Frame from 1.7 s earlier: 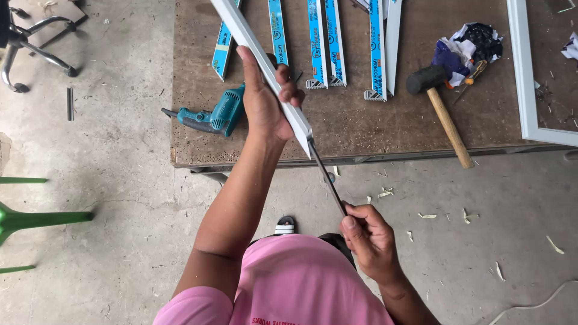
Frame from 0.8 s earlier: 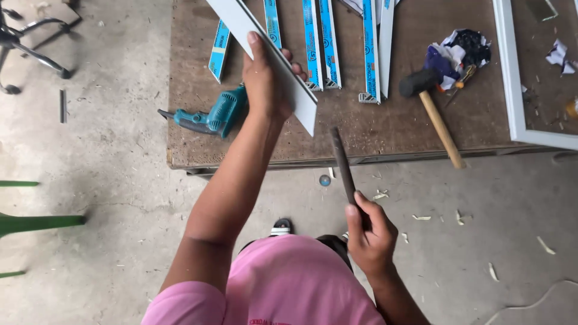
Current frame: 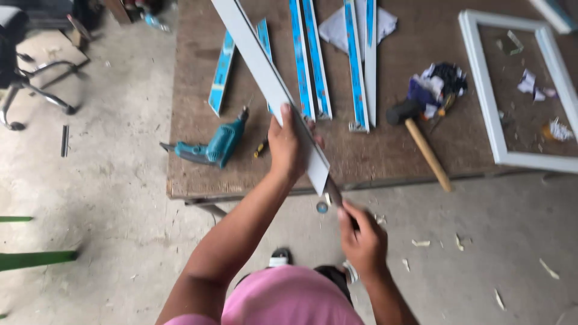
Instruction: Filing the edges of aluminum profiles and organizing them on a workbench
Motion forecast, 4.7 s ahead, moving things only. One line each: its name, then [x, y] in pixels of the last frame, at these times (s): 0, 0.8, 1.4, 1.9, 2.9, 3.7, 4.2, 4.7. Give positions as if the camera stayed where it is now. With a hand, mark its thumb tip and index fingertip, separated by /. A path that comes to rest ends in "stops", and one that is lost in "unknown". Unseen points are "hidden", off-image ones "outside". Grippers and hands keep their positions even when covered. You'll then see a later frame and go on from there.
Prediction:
dark metal hand file: [336, 197] [355, 191] [336, 213] [320, 223] [321, 201] [297, 200] [310, 205] [322, 207]
short mitered aluminum profile with blue film: [269, 86] [284, 148] [257, 117] [259, 116] [233, 103] [227, 116] [260, 111] [239, 110]
left hand: [284, 106]/[295, 114] [264, 153]/[240, 129] [263, 115]/[265, 132] [264, 112]/[267, 128] [258, 112]/[254, 126] [229, 110]/[242, 134] [266, 109]/[271, 123] [246, 106]/[251, 116]
right hand: [341, 214]/[345, 205] [328, 222]/[347, 231] [342, 250]/[340, 242] [339, 257]/[333, 259] [338, 227]/[341, 234] [317, 237]/[308, 214] [321, 231]/[312, 214] [337, 242]/[337, 220]

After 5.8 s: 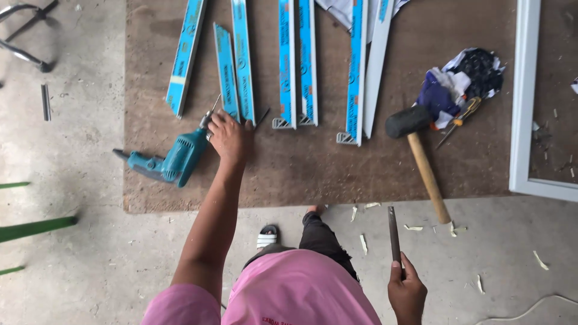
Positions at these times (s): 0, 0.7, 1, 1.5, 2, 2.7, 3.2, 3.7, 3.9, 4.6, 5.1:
dark metal hand file: [395, 244] [387, 211] [325, 224] [308, 276] [373, 310] outside outside outside outside [422, 261] [355, 257]
short mitered aluminum profile with blue film: [228, 77] [229, 92] stops
short mitered aluminum profile with blue film: [242, 56] [242, 47] [262, 90] [269, 145] [239, 199] [292, 258] [272, 238] [277, 194] [279, 181] [346, 215] [303, 215]
left hand: [250, 122]/[220, 112] [241, 61]/[251, 65] [288, 101]/[278, 101] [298, 171]/[276, 168] [262, 217]/[263, 220] [320, 279]/[314, 274] [292, 253]/[292, 251] [298, 216]/[300, 205] [282, 200]/[287, 189] [311, 292]/[297, 255] outside
right hand: [397, 265]/[402, 255] [392, 242]/[395, 225] [334, 268]/[340, 243] [309, 312]/[317, 296] outside outside outside outside outside [411, 289]/[424, 287] [350, 289]/[343, 297]

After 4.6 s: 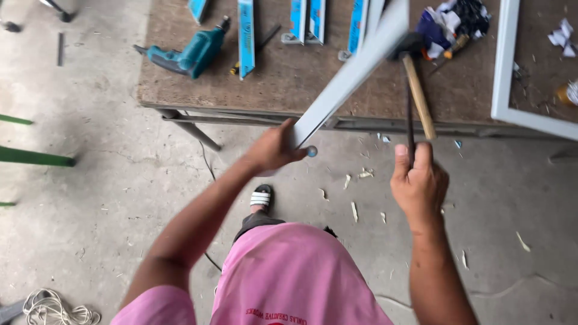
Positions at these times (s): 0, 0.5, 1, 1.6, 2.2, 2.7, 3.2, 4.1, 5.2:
dark metal hand file: [410, 122] [351, 120] [323, 166] [318, 152] [310, 143] [313, 171] [318, 159] [336, 171] [358, 178]
short mitered aluminum profile with blue film: [345, 83] [307, 80] [246, 52] [272, 62] [261, 68] [246, 63] [263, 66] [310, 78] [313, 95]
left hand: [308, 154]/[297, 128] [287, 112]/[195, 63] [258, 46]/[262, 62] [289, 59]/[284, 72] [281, 71]/[275, 90] [243, 52]/[254, 70] [254, 47]/[270, 70] [319, 78]/[316, 104] [332, 101]/[322, 118]
right hand: [399, 149]/[411, 152] [344, 152]/[337, 163] [342, 201]/[340, 202] [326, 174]/[325, 174] [316, 159]/[317, 154] [333, 208]/[334, 187] [336, 199]/[329, 174] [345, 191]/[335, 172] [358, 194]/[365, 186]

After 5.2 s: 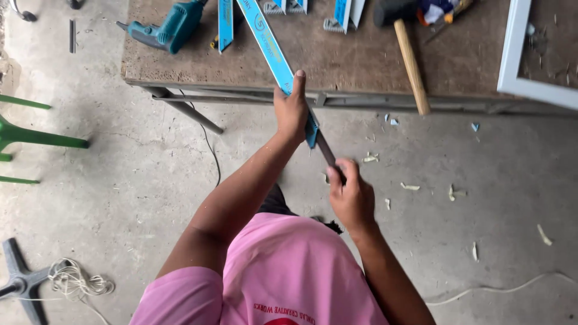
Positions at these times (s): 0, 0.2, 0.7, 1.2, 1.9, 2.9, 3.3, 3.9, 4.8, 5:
dark metal hand file: [327, 152] [322, 131] [337, 97] [341, 101] [345, 104] [368, 29] [365, 34] stops
short mitered aluminum profile with blue film: [277, 61] [278, 44] outside outside outside outside stops
long aluminum profile with corner bracket: [277, 6] [277, 6] [277, 6] [277, 6] [277, 6] [277, 6] [277, 6] [277, 6] outside outside
left hand: [303, 69]/[297, 90] [304, 55]/[298, 77] outside [243, 20]/[234, 3] [272, 7]/outside [282, 44]/[282, 43] [247, 44]/[247, 42] [199, 45]/[174, 16] outside outside
right hand: [330, 169]/[338, 161] [322, 143]/[329, 139] [329, 113]/[341, 113] [330, 110]/[339, 115] [332, 113]/[338, 119] [365, 46]/[391, 26] [376, 70]/[400, 50] [325, 39]/[326, 25] outside [286, 32]/[298, 23]

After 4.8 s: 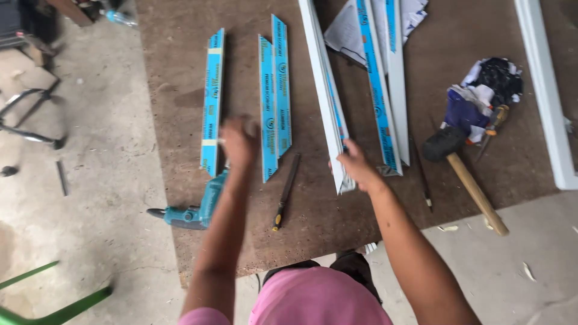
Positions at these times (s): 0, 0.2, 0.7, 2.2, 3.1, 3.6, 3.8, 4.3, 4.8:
long aluminum profile with corner bracket: [321, 81] [325, 83] [318, 89] outside stops
bundle of blue-filmed aluminum profiles: [213, 101] [212, 103] [205, 77] [489, 231] [469, 221] [485, 222] [511, 270] [569, 301] [561, 324]
strip of masking tape: [210, 143] [210, 143] hidden hidden [433, 244] [491, 271] [517, 302] hidden hidden
strip of masking tape: [215, 51] [215, 51] [208, 47] hidden hidden [510, 167] [539, 232] outside [574, 289]
left hand: [253, 125]/[248, 118] [252, 116]/[242, 107] [209, 121]/[191, 119] [491, 253]/[451, 230] [499, 227]/[474, 228] [473, 286]/[457, 279] outside/[475, 298] [529, 319]/[496, 290] outside
right hand: [337, 156]/[344, 139] [337, 183]/[341, 164] [307, 165]/[311, 151] [480, 283]/[491, 274] [472, 279]/[472, 273] [530, 280]/[548, 290] outside outside outside

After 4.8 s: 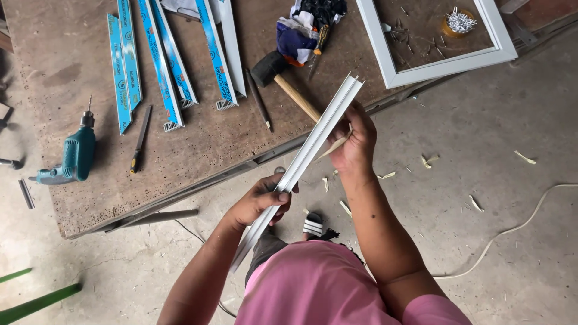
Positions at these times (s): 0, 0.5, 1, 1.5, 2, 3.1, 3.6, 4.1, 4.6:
bundle of blue-filmed aluminum profiles: [298, 170] [244, 203] [231, 187] [250, 181] [252, 178] [258, 179] [211, 159] [184, 186] [196, 151]
strip of masking tape: [332, 147] [408, 94] [336, 178] [318, 132] [327, 127] hidden hidden hidden [344, 34]
left hand: [289, 197]/[293, 193] [245, 219]/[238, 209] [236, 201]/[223, 179] [254, 196]/[245, 169] [252, 191]/[247, 163] [261, 196]/[249, 167] [228, 176]/[214, 175] [182, 196]/[197, 191] [203, 161]/[190, 150]
right hand: [346, 106]/[346, 111] [426, 64]/[433, 67] [315, 150]/[322, 142] [299, 129]/[306, 131] [307, 123]/[314, 127] [315, 128]/[307, 122] [341, 172]/[341, 171] [393, 254]/[394, 260] [348, 18]/[351, 10]

